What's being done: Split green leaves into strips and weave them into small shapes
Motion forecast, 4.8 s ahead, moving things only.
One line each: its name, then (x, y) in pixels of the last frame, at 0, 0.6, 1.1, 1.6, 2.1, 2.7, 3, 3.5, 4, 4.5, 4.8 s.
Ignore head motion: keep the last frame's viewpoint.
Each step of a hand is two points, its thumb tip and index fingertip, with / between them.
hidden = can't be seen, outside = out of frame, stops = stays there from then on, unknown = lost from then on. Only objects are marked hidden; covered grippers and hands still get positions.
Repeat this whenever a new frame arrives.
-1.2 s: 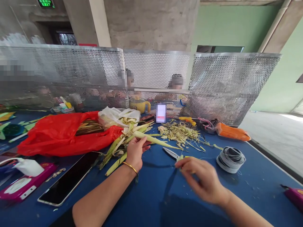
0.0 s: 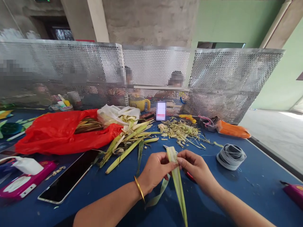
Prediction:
pale green leaf bundle: (177, 178) (175, 182) (174, 182) (168, 174) (153, 168) (147, 172) (150, 173) (152, 179) stops
long tapered green leaf strip: hidden hidden hidden (179, 176) (208, 175) (189, 181) (179, 189) (177, 192) (178, 190) (191, 186) (185, 175)
left hand: (180, 163)/(179, 164) (180, 162)/(178, 166) (181, 166)/(172, 163) (171, 152)/(168, 154) (155, 142)/(155, 142) (169, 150)/(165, 151) (175, 157)/(169, 161) (178, 161)/(172, 164) (172, 154)/(167, 157) (175, 157)/(172, 156) (174, 154)/(167, 158)
right hand: (175, 159)/(177, 163) (178, 157)/(180, 163) (176, 158)/(179, 163) (182, 152)/(184, 157) (194, 143)/(197, 146) (182, 151)/(185, 156) (172, 160)/(177, 166) (174, 158)/(176, 164) (170, 166)/(170, 172) (173, 161)/(174, 171) (169, 166)/(174, 173)

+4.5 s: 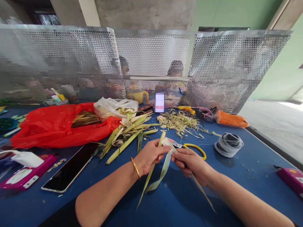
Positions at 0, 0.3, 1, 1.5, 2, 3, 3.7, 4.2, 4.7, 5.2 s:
pale green leaf bundle: (151, 169) (151, 169) (151, 168) (152, 167) (148, 162) (166, 178) (170, 181) (171, 179) (175, 179) (178, 182)
long tapered green leaf strip: (189, 172) (184, 163) (188, 163) (194, 173) (174, 155) (169, 175) stops
left hand: (174, 146)/(171, 145) (173, 143)/(166, 148) (171, 145)/(168, 147) (175, 146)/(171, 151) (160, 134)/(156, 139) (185, 160)/(178, 160) (188, 164)/(178, 160) (179, 151)/(174, 155) (177, 150)/(175, 152) (177, 152)/(176, 155)
right hand: (172, 150)/(173, 160) (168, 155)/(173, 161) (172, 150)/(174, 161) (172, 148)/(174, 159) (173, 155)/(175, 165) (176, 148)/(176, 153) (173, 151)/(177, 155) (173, 153)/(177, 157) (175, 150)/(178, 154) (174, 150)/(178, 153)

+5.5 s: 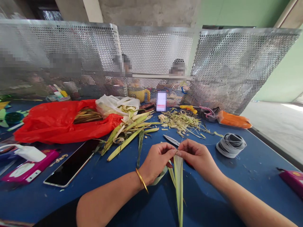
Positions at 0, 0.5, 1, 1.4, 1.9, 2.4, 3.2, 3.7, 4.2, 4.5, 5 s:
pale green leaf bundle: (179, 182) (179, 182) (177, 181) (175, 181) (174, 179) (174, 177) (172, 175) (174, 173) (172, 171) (172, 166) (171, 161)
left hand: (179, 150)/(178, 154) (178, 151)/(178, 155) (176, 148)/(176, 152) (173, 146)/(173, 150) (172, 144)/(172, 147) (179, 147)/(175, 153) (174, 146)/(172, 151) (177, 146)/(174, 154) (172, 145)/(171, 151) stops
right hand: (175, 150)/(180, 153) (176, 151)/(180, 154) (174, 152)/(179, 153) (173, 155)/(178, 156) (171, 155)/(177, 159) (177, 149)/(181, 154) (172, 157)/(178, 160) (175, 153)/(181, 158) (172, 158)/(176, 159) stops

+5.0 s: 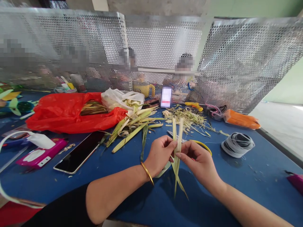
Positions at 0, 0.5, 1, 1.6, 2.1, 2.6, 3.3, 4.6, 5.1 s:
pale green leaf bundle: (176, 156) (169, 141) (161, 134) (176, 148) (182, 154) (151, 149) (164, 163) (165, 180) (152, 160)
thin twisted green leaf strip: (165, 168) (165, 168) (165, 168) (165, 168) (165, 168) (165, 168) (165, 168) hidden (170, 158)
long tapered green leaf strip: (179, 182) (179, 182) (179, 182) (179, 182) (179, 182) (179, 182) (171, 150) hidden hidden
narrow pale leaf strip: (179, 142) (219, 160) (209, 126) (188, 147) hidden hidden hidden hidden hidden
left hand: (177, 142)/(175, 148) (172, 134)/(169, 141) (163, 128)/(161, 134) (177, 137)/(174, 141) (177, 135)/(182, 138) (156, 123)/(156, 126) (168, 134)/(175, 137) (186, 154)/(194, 166) (170, 132)/(168, 140)
right hand: (177, 152)/(181, 155) (186, 158)/(185, 160) (204, 149)/(205, 158) (184, 143)/(185, 148) (178, 148)/(183, 156) (175, 155)/(181, 160) (176, 167)/(182, 173) (184, 147)/(186, 148) (182, 151)/(179, 147)

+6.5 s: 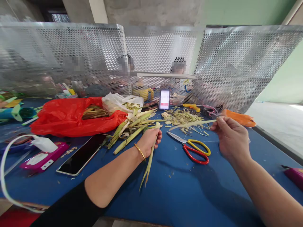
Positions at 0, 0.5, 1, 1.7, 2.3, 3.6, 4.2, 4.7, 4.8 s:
pale green leaf bundle: (151, 154) (162, 166) (163, 173) (170, 155) (214, 113) (165, 161) (171, 151) (177, 152) (178, 151)
thin twisted green leaf strip: (192, 124) (170, 167) (161, 185) hidden hidden hidden hidden hidden hidden
left hand: (162, 128)/(161, 134) (179, 143)/(183, 150) (184, 150)/(185, 159) (185, 147)/(178, 156) (169, 133)/(174, 143) (168, 134)/(170, 139) (184, 143)/(179, 154) (186, 146)/(186, 157) (185, 147)/(186, 158)
right hand: (216, 117)/(216, 121) (181, 145)/(183, 147) (180, 145)/(178, 143) (188, 136)/(192, 141) (235, 115)/(238, 119) (165, 199)/(166, 194) (181, 145)/(178, 140) (184, 144)/(185, 150) (184, 144)/(186, 152)

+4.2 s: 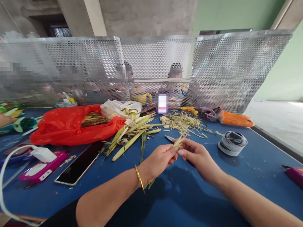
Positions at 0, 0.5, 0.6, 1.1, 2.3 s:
pale green leaf bundle: (168, 156) (174, 156) (175, 155) (173, 153) (157, 160)
left hand: (180, 147)/(176, 159) (182, 150)/(183, 161) (181, 150)/(183, 162) (178, 149)/(178, 160) (169, 141)/(170, 146)
right hand: (177, 149)/(175, 144) (180, 147)/(181, 154) (180, 147)/(183, 156) (182, 147)/(177, 145) (199, 156)/(197, 153)

